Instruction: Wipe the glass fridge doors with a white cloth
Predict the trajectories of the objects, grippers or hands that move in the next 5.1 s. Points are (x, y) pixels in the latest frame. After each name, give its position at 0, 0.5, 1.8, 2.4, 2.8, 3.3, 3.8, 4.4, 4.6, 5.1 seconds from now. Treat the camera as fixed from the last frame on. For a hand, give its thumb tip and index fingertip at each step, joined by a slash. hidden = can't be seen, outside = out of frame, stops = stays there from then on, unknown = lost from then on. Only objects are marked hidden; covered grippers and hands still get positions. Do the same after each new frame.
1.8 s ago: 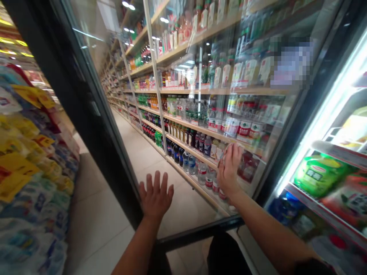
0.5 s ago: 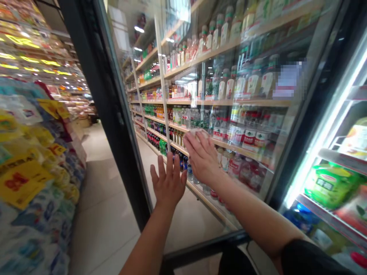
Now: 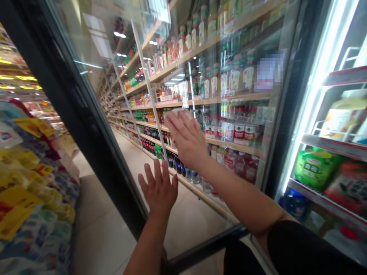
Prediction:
white cloth: (181, 120) (225, 116) (259, 132) (201, 130) (169, 159) (168, 175) (171, 185) (163, 183) (161, 180) (158, 156)
left hand: (175, 175)/(165, 163) (175, 174)/(165, 162) (175, 175)/(165, 162) (176, 175)/(166, 163) (171, 187)/(159, 174) (180, 181)/(175, 168) (181, 187)/(178, 177) (171, 187)/(167, 176) (171, 183)/(164, 174) (173, 163)/(160, 148)
right hand: (176, 142)/(164, 123) (216, 130)/(221, 108) (251, 136)/(263, 122) (186, 151)/(191, 127) (166, 178)/(158, 156) (203, 163)/(204, 147) (204, 165)/(205, 149) (204, 167)/(206, 152) (207, 165)/(213, 149) (216, 162)/(224, 148)

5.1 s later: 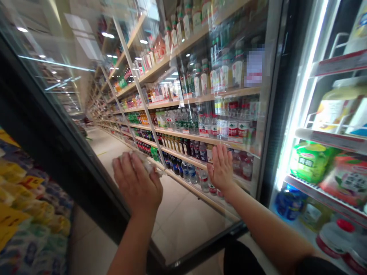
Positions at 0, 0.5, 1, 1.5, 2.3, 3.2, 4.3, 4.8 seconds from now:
white cloth: (139, 164) (162, 144) (183, 140) (190, 137) (167, 166) (156, 190) (159, 210) (157, 205)
left hand: (158, 169)/(139, 156) (175, 157)/(171, 138) (187, 153)/(191, 134) (197, 149)/(206, 132) (171, 175)/(174, 160) (168, 194)/(164, 183) (167, 210)/(163, 199) (166, 204)/(158, 193)

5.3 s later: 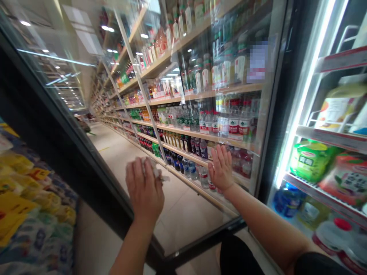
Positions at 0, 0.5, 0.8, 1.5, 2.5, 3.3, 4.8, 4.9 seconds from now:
white cloth: (147, 170) (161, 145) (173, 149) (186, 150) (224, 115) (248, 129) (200, 162) (200, 162)
black-framed glass fridge door: (167, 107) (169, 108) (170, 108) (168, 106) (170, 111) (170, 111) (173, 115) (174, 115)
left hand: (160, 176)/(149, 160) (174, 157)/(171, 140) (181, 158)/(178, 142) (166, 164)/(156, 148) stops

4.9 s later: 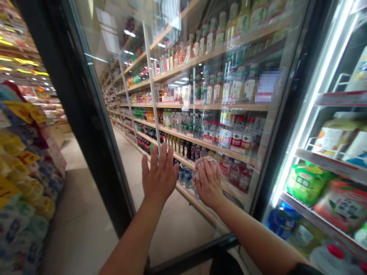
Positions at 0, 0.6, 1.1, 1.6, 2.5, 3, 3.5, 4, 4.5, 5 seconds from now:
white cloth: (206, 168) (189, 122) (196, 111) (228, 118) (255, 154) (254, 173) (235, 178) (208, 188) (195, 178) (197, 147)
black-framed glass fridge door: (190, 121) (190, 119) (191, 116) (188, 111) (186, 112) (184, 113) (185, 115) (188, 119) (195, 121) (196, 121)
right hand: (198, 180)/(197, 165) (185, 140)/(178, 120) (193, 130)/(185, 109) (218, 131)/(221, 110) (246, 157)/(257, 144) (245, 176)/(257, 165) (225, 185)/(232, 173) (202, 193)/(197, 181) (190, 186)/(183, 175) (190, 160)/(183, 143)

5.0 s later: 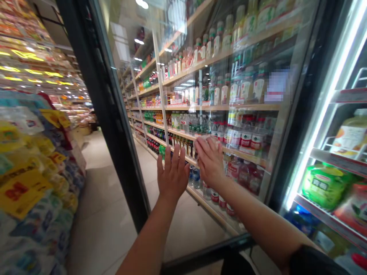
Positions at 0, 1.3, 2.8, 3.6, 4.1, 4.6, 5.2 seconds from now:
white cloth: (208, 147) (240, 127) (227, 166) (208, 161) (205, 180) (204, 184) (207, 182)
black-framed glass fridge door: (206, 122) (212, 123) (213, 122) (212, 123) (216, 122) (202, 128) (197, 131)
left hand: (189, 164)/(185, 149) (189, 165)/(185, 149) (187, 164)/(184, 149) (188, 164)/(183, 150) (185, 175)/(179, 161) (180, 191)/(174, 178) (180, 191)/(173, 177)
right hand: (201, 159)/(194, 143) (230, 140)/(232, 122) (224, 170)/(226, 158) (207, 169)/(202, 156) (204, 187)/(195, 178) (200, 194)/(192, 183) (202, 197)/(194, 185)

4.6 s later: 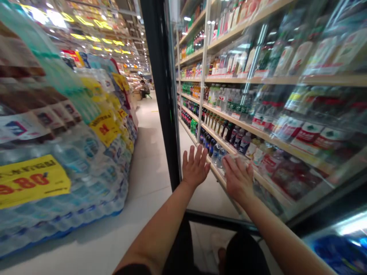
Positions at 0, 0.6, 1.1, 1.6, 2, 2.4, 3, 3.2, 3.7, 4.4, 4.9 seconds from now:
white cloth: (236, 164) (239, 163) (230, 173) (222, 182) (240, 177) (273, 180) (295, 203) (292, 193) (282, 164) (228, 157) (216, 144)
black-framed glass fridge door: (252, 101) (244, 104) (248, 99) (247, 99) (246, 98) (241, 97) (235, 98) (236, 99) (257, 97) (249, 103) (257, 100)
left hand: (209, 162)/(206, 149) (208, 163)/(204, 147) (207, 160)/(203, 146) (208, 161)/(203, 146) (208, 162)/(202, 147) (207, 161)/(201, 146) (207, 162)/(200, 146) (207, 162)/(200, 146) (208, 162)/(203, 148) (204, 177)/(204, 165) (202, 177)/(203, 167)
right hand: (228, 172)/(223, 159) (229, 175)/(224, 162) (226, 180)/(217, 170) (222, 188)/(211, 180) (239, 184)/(228, 174) (259, 187)/(261, 176) (294, 200)/(321, 198) unknown

